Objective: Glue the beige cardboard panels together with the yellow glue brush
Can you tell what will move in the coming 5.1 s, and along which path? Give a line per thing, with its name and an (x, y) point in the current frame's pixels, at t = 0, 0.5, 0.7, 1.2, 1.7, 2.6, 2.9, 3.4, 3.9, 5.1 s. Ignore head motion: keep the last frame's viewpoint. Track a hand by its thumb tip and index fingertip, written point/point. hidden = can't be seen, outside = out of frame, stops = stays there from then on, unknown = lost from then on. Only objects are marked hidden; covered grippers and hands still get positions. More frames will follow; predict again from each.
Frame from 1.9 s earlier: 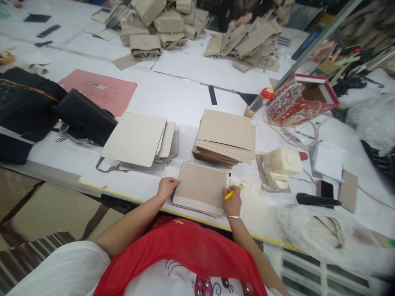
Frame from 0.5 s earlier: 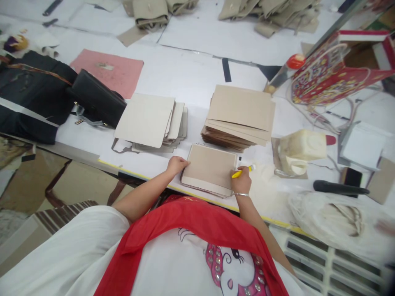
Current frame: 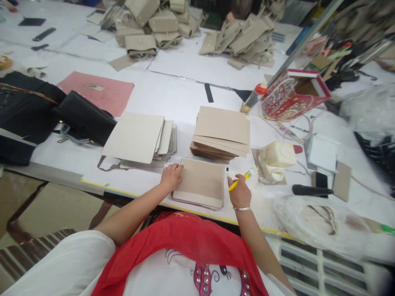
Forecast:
yellow glue brush: (239, 182) (204, 165) (201, 162) (253, 183) (226, 185) (241, 203) (243, 204) (245, 206) (249, 209) (226, 169)
thin white strip: hidden hidden hidden hidden hidden hidden hidden hidden (223, 188) (201, 166)
left hand: (181, 176)/(183, 169) (196, 191)/(200, 182) (196, 191)/(200, 182) (173, 172)/(178, 169) (140, 163)/(142, 149) (199, 204)/(201, 200) (206, 205)/(208, 200) (218, 209)/(222, 201) (226, 193)/(221, 192) (185, 162)/(185, 167)
right hand: (229, 179)/(235, 176) (199, 161)/(197, 163) (200, 159)/(198, 162) (246, 176)/(243, 175) (223, 187)/(223, 176) (232, 202)/(237, 200) (239, 203)/(240, 200) (245, 211)/(242, 202) (239, 209)/(242, 204) (218, 168)/(225, 166)

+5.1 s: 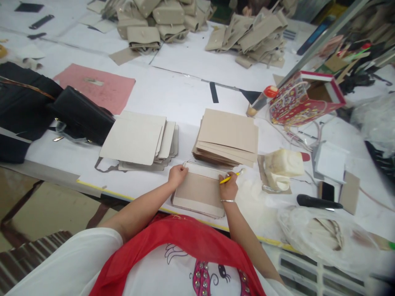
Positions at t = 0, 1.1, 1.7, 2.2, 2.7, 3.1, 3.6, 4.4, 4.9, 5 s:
yellow glue brush: (230, 178) (230, 178) (244, 186) (248, 196) (247, 203) (242, 204) (323, 174) (233, 106) (272, 127) (261, 141)
pale grey panel: (133, 138) (133, 138) (133, 138) (133, 141) (190, 201) (206, 199) (207, 202) stops
left hand: (187, 168)/(186, 173) (188, 169)/(186, 174) (168, 169)/(166, 164) (133, 164)/(140, 158) (203, 223)/(211, 218) (212, 228)/(215, 224) (234, 186)/(245, 178) (235, 162)/(236, 149) (234, 151)/(232, 150) (233, 150)/(232, 149)
right hand: (222, 176)/(229, 173) (224, 177)/(228, 174) (234, 184)/(243, 182) (239, 192)/(246, 188) (240, 202)/(245, 198) (235, 201)/(237, 196) (335, 171)/(307, 162) (228, 103)/(228, 110) (267, 126)/(265, 124) (258, 142)/(255, 137)

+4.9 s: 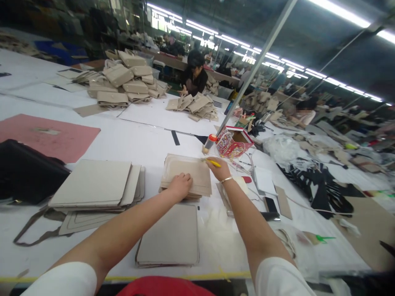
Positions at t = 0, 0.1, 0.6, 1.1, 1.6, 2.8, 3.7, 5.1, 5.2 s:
yellow glue brush: (211, 163) (207, 174) (241, 197) (237, 207) (227, 214) (200, 233) (198, 232) stops
beige cardboard panel: (187, 172) (187, 172) (187, 172) (188, 128) (188, 178) (169, 225) stops
left hand: (190, 184)/(189, 183) (189, 183)/(189, 183) (192, 188)/(190, 189) (174, 144)/(174, 141) (176, 203)/(172, 195) (144, 229)/(140, 237) stops
right hand: (208, 162)/(207, 161) (205, 174)/(203, 171) (236, 194)/(235, 186) (230, 201)/(230, 195) (217, 209)/(224, 208) (192, 233)/(195, 231) (193, 233)/(194, 228) stops

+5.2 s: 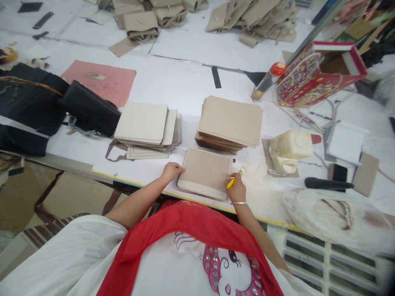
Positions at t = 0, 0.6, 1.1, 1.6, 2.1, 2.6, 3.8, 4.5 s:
yellow glue brush: (234, 180) (243, 178) (227, 158) (237, 163) (257, 192) (256, 187) (238, 162) (234, 159)
left hand: (185, 169)/(182, 172) (186, 169)/(181, 168) (206, 182)/(209, 172) (205, 181)/(208, 172) (207, 182)/(209, 173) (210, 182)/(212, 170) (195, 156)/(191, 161) (192, 154)/(191, 159)
right hand: (229, 180)/(231, 176) (232, 179)/(240, 175) (227, 153)/(221, 155) (232, 160)/(231, 161) (251, 192)/(251, 188) (254, 187)/(251, 183) (230, 161)/(236, 158) (226, 157)/(232, 154)

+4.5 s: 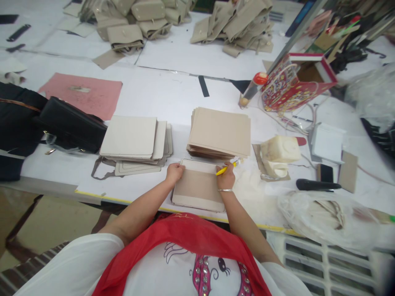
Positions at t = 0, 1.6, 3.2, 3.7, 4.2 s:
yellow glue brush: (226, 169) (225, 202) hidden (273, 203) (303, 179)
pale grey panel: (129, 136) (129, 136) hidden (200, 191) (201, 192)
thin white strip: (200, 167) (210, 174) hidden hidden hidden
left hand: (184, 167)/(183, 171) (189, 185)/(189, 176) unknown
right hand: (218, 167)/(224, 164) (226, 210)/(228, 204) unknown

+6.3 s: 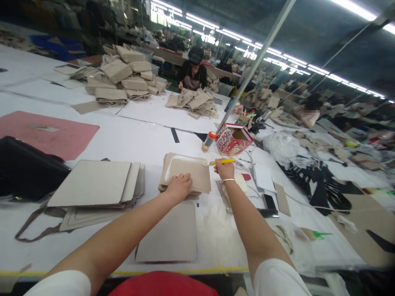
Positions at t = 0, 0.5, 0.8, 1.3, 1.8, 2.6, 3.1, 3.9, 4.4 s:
yellow glue brush: (221, 162) (223, 176) (180, 162) (245, 170) (231, 190) (221, 234) (200, 232) (198, 229) (199, 227)
beige cardboard panel: (186, 172) (186, 172) (186, 172) (186, 172) (188, 152) (180, 218) (169, 225) (168, 225) (170, 224)
left hand: (191, 188)/(190, 183) (192, 190)/(190, 187) (191, 188)/(193, 186) (190, 189)/(189, 189) (182, 166)/(176, 164) (147, 225)/(148, 225) (141, 233)/(140, 238) stops
right hand: (217, 161)/(215, 164) (215, 174)/(212, 174) (176, 164)/(174, 163) (238, 164)/(234, 161) (224, 186)/(226, 185) (209, 232)/(215, 228) (192, 229)/(196, 227) (193, 229)/(195, 226) (192, 229)/(194, 224)

